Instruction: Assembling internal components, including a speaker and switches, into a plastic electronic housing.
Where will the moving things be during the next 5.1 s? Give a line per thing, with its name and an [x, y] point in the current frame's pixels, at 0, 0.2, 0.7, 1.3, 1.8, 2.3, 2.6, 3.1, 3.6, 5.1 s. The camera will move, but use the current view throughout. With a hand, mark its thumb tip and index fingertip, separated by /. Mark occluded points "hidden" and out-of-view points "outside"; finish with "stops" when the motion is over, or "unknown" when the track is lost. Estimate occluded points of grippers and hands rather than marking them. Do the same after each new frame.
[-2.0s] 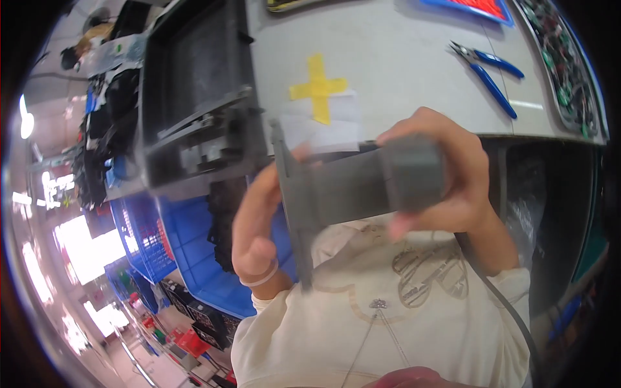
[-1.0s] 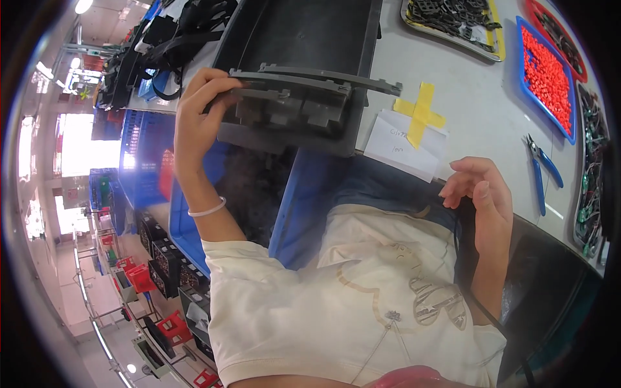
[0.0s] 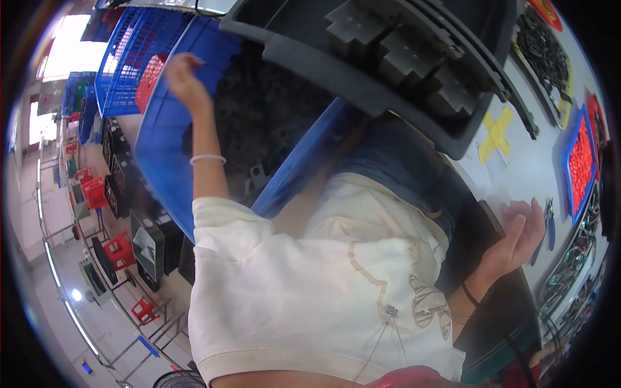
dark plastic housing shell with round hole: hidden hidden hidden hidden [247, 128] [451, 234] [496, 262] [532, 195] [538, 190] [534, 186]
small gray two-hole button plate: hidden hidden hidden hidden hidden hidden hidden hidden [563, 96] [548, 157]
left hand: [186, 65]/[193, 62] [255, 122]/[234, 117] [270, 137]/[264, 132] [277, 145]/[272, 149] [237, 105]/[253, 114] [448, 191]/[450, 193] [518, 238]/[499, 255] [535, 150]/[543, 174] [543, 158]/[539, 175] [535, 180]/[534, 187]
right hand: [524, 216]/[534, 201] [514, 208]/[523, 198] [514, 204]/[517, 194] [507, 201]/[509, 191] [506, 201]/[508, 191] [451, 271]/[471, 211] [505, 264]/[527, 242] [577, 150]/[580, 135] [565, 103]/[565, 98] [585, 176]/[589, 167]

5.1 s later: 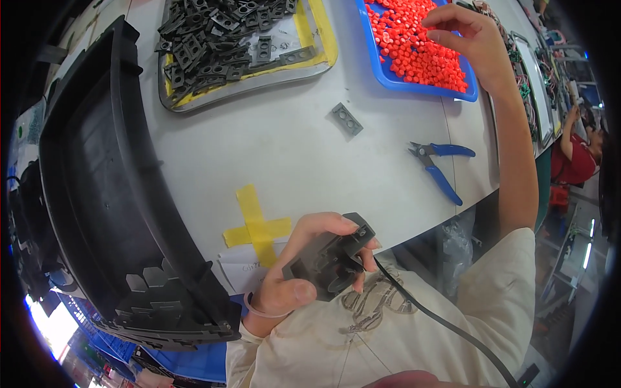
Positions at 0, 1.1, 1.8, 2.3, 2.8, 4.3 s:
left hand: [304, 293]/[349, 223] [312, 307]/[358, 225] [315, 308]/[361, 227] [314, 304]/[356, 223] [312, 301]/[351, 224] [316, 295]/[352, 225]
right hand: [437, 34]/[431, 17] [370, 126]/[361, 116] [465, 62]/[458, 51] [419, 39]/[407, 26] [398, 57]/[390, 42] outside

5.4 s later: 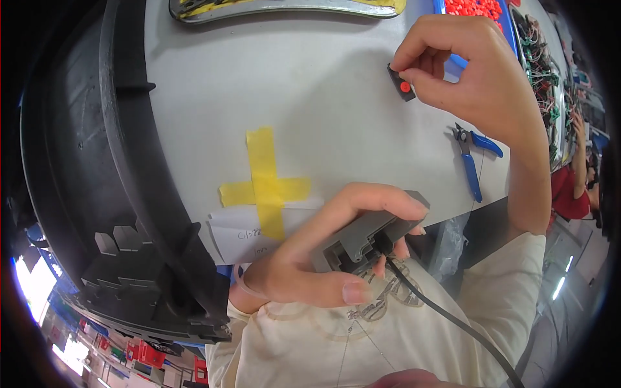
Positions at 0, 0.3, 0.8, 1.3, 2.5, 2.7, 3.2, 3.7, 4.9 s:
dark plastic housing shell with round hole: [367, 238] [367, 241] [361, 237] [354, 249] [339, 261] [333, 302] [345, 312] [323, 293] [383, 355]
small gray two-hole button plate: [402, 82] [402, 82] [395, 78] [392, 71] [437, 249] [426, 260] [411, 272] [440, 259] [376, 270]
small red button: [405, 87] [405, 87] [394, 83] [393, 68] [439, 252] [439, 254] [439, 259] [439, 265] [376, 267]
left hand: [358, 297]/[408, 200] [365, 301]/[416, 204] [367, 295]/[396, 188] [324, 282]/[389, 160] [239, 271]/[306, 188] [237, 279]/[291, 321] [319, 303]/[370, 234] [306, 295]/[347, 165] [382, 346]/[417, 350]
right hand: [421, 72]/[411, 64] [426, 74]/[422, 75] [416, 61]/[423, 50] [416, 74]/[410, 67] [448, 256]/[459, 261] [436, 269]/[447, 272] [418, 285]/[433, 287] [448, 268]/[464, 274] [392, 293]/[406, 293]

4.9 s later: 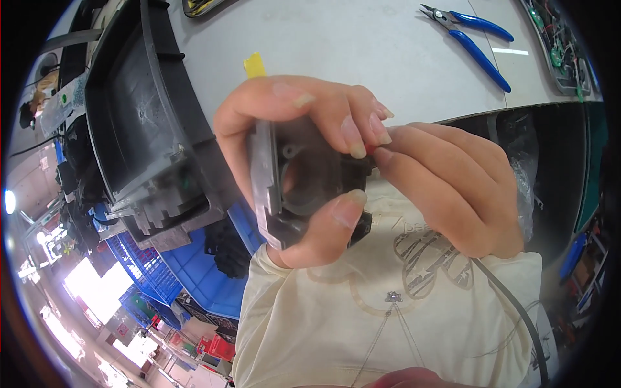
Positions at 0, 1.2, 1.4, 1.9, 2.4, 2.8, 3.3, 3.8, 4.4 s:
dark plastic housing shell with round hole: [309, 179] [332, 199] [342, 193] [346, 171] [308, 156] [281, 148] [264, 154] [273, 150] [273, 144]
small gray two-hole button plate: [375, 153] hidden hidden [389, 136] [355, 121] [335, 120] [317, 128] [323, 128] [322, 122]
small red button: [373, 149] hidden hidden [384, 136] [349, 122] [329, 120] [311, 128] [316, 129] [318, 123]
small red button: hidden hidden hidden [395, 136] [361, 122] [341, 121] [321, 128] [327, 128] [328, 123]
left hand: [360, 223]/[282, 92] [385, 238]/[326, 132] [391, 232]/[357, 120] [376, 201]/[271, 107] [333, 172]/[247, 91] [300, 166]/[235, 81] [280, 168]/[225, 93] [288, 165]/[235, 87] [287, 155]/[238, 81]
right hand: [400, 183]/[393, 154] [411, 189]/[408, 158] [406, 174]/[421, 141] unknown

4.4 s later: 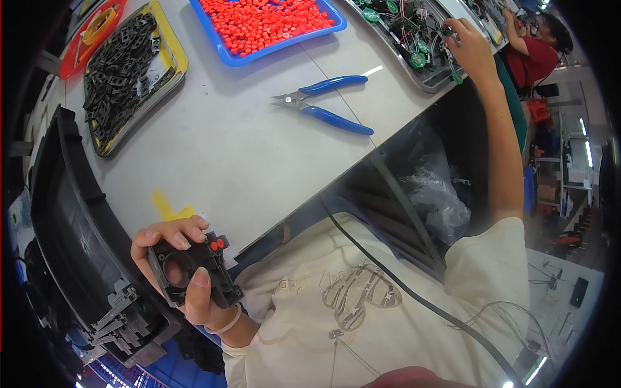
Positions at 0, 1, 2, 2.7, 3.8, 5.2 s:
dark plastic housing shell with round hole: [190, 272] [186, 277] [190, 279] [193, 294] [222, 271] [232, 272]
small gray two-hole button plate: [217, 244] [211, 253] [214, 259] [220, 273] hidden hidden
small red button: [214, 246] [208, 254] [210, 259] [216, 275] hidden hidden
small red button: [221, 243] [214, 252] [216, 258] [223, 272] hidden hidden
wired circuit board with green speaker and gray cover: [448, 34] [483, 15] [293, 125] [256, 131] [222, 244] [236, 281]
left hand: [202, 278]/[151, 229] [189, 286]/[145, 235] [201, 292]/[151, 235] [207, 301]/[156, 243] [255, 347]/[161, 194] [279, 356]/[193, 243]
right hand: [446, 38]/[446, 23] outside [353, 77]/[333, 50] [261, 67]/[238, 41] [322, 230]/[308, 220] [314, 228]/[298, 231]

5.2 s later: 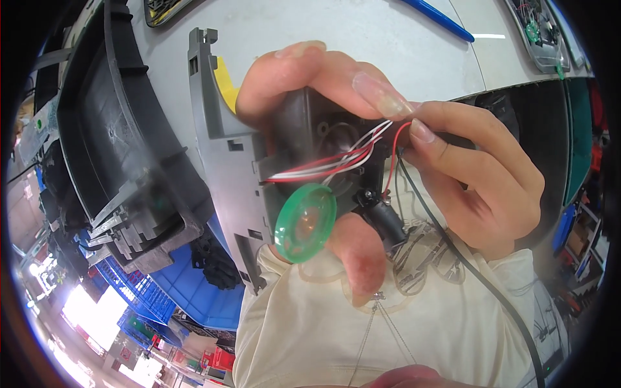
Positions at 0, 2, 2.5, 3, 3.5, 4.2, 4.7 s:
dark plastic housing shell with round hole: [330, 150] [325, 158] [322, 147] [322, 150] [322, 152] [333, 199] [357, 185]
wired circuit board with green speaker and gray cover: [296, 184] [290, 209] [302, 218] [289, 224] [291, 220] [278, 264] [322, 235]
left hand: [329, 304]/[300, 49] [342, 302]/[297, 81] [376, 296]/[244, 114] unknown
right hand: [426, 142]/[423, 131] [424, 142]/[435, 133] [416, 141]/[423, 133] [411, 139]/[422, 133] [410, 143]/[417, 139] [415, 178]/[374, 124] [409, 142]/[375, 101]

